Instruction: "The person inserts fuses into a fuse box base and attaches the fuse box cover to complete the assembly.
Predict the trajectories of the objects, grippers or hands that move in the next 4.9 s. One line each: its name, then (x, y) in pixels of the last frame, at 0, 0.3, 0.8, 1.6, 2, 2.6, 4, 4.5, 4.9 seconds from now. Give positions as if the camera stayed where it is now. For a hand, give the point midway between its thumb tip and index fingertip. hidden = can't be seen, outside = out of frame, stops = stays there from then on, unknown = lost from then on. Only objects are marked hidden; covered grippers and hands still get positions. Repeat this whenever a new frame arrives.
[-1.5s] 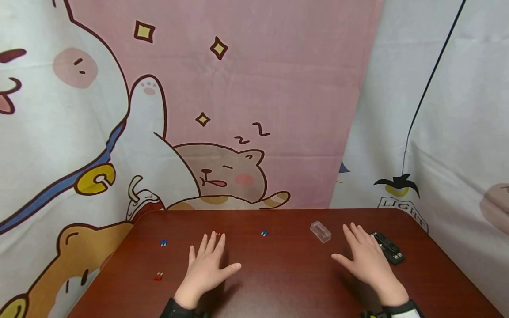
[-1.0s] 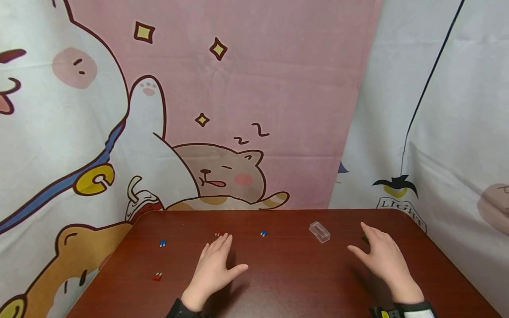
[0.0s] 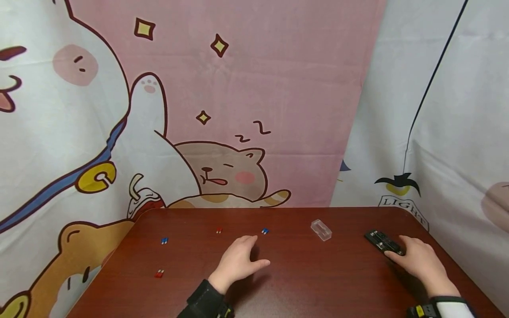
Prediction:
black fuse box base: (385, 245) (385, 245) (384, 244) (385, 244) (369, 242) (344, 240) (289, 259) (281, 258) (278, 259)
left hand: (261, 252) (268, 251) (277, 251) (288, 257) (291, 257) (289, 255) (278, 264) (269, 264) (266, 265)

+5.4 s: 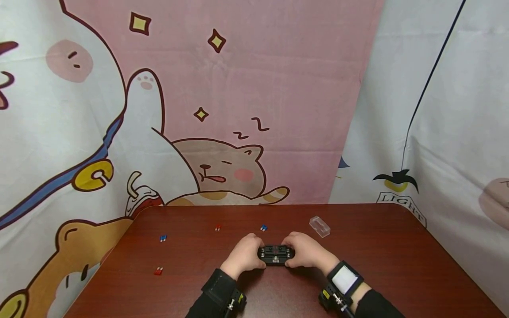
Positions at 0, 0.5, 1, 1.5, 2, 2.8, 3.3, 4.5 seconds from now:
left hand: (264, 262) (263, 263) (264, 263) (265, 256) (264, 239) (263, 231) (263, 229) (263, 234)

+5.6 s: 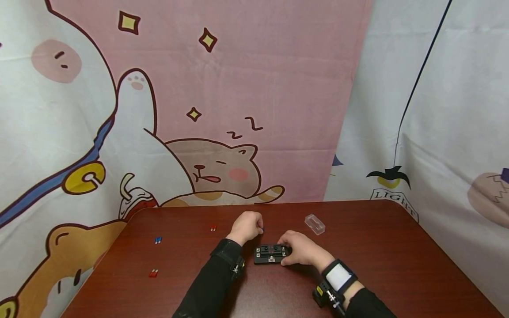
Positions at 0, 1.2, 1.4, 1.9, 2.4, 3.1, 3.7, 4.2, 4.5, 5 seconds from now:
blue blade fuse: (261, 231) (272, 234) (274, 237) (278, 242) (278, 243) (278, 246) stops
left hand: (261, 233) (271, 237) (274, 239) (277, 244) (277, 245) stops

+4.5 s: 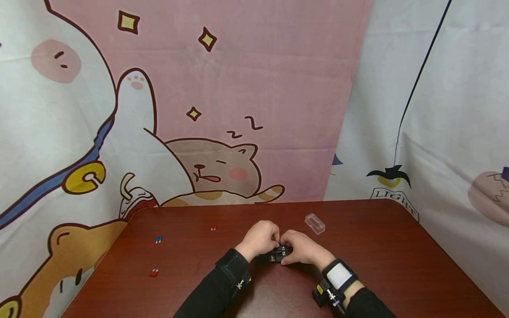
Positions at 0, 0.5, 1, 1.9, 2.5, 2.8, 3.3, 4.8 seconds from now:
left hand: (278, 247) (278, 247) (278, 247) (276, 247) (260, 243) (252, 241) (242, 238) (212, 228)

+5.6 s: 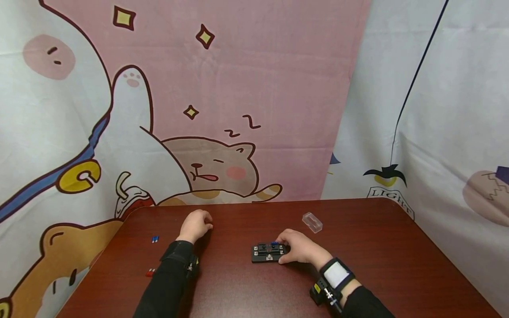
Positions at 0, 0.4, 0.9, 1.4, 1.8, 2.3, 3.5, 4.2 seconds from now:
red blade fuse: (210, 225) (211, 225) (212, 228) (212, 228) (212, 228) (212, 229) (220, 226) (236, 227)
left hand: (209, 227) (210, 228) (209, 229) (209, 229) (209, 229) (209, 229) (218, 227) (234, 229)

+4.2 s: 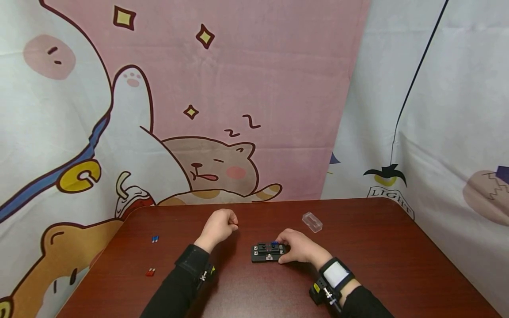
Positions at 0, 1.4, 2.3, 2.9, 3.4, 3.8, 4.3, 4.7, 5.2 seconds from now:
red blade fuse: (236, 227) (263, 239) (272, 243) (274, 245) (275, 246) hidden hidden hidden hidden
left hand: (234, 228) (262, 242) (274, 247) (275, 248) stops

